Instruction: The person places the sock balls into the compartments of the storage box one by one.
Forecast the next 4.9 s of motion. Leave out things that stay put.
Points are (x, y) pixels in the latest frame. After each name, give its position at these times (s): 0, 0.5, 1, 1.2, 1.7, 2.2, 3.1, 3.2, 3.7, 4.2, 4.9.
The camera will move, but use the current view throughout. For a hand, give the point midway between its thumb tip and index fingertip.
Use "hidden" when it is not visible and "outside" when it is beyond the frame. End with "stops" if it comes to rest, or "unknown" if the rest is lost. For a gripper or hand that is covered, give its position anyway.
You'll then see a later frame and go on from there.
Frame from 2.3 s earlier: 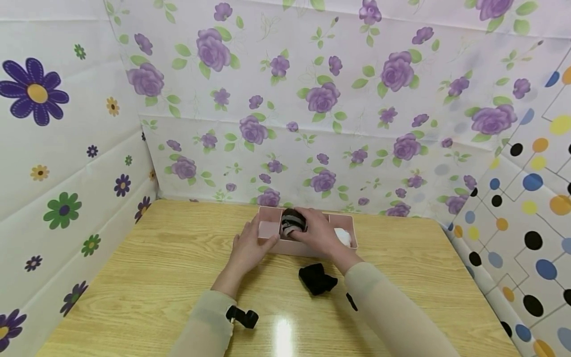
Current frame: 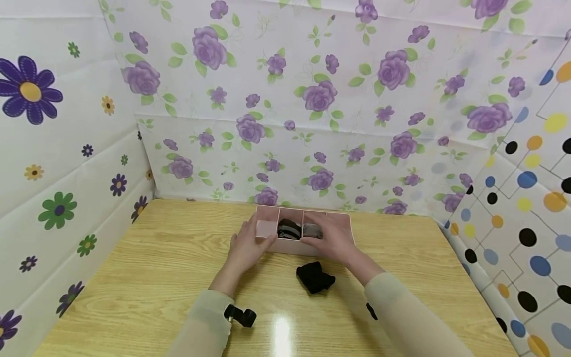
right hand: (299, 225) (312, 223) (324, 222) (327, 222) (333, 224) unknown

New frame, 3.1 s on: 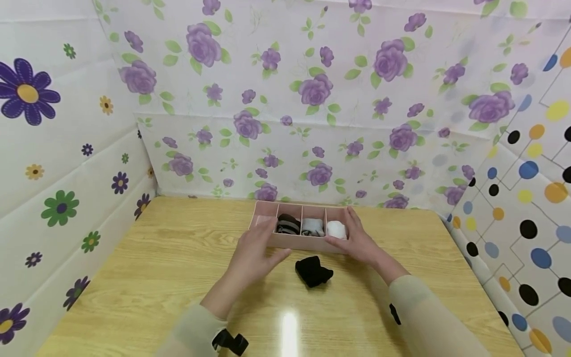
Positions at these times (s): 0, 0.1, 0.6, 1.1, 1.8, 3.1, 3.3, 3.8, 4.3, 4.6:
black sock ball: (313, 271) (313, 271) (313, 271) (314, 271) (314, 271) (308, 262) (304, 254) (284, 236) (267, 222) (264, 215)
left hand: (280, 232) (285, 238) (306, 263) (315, 270) (312, 267) (304, 257) (300, 250) (278, 233) (269, 219) (261, 213)

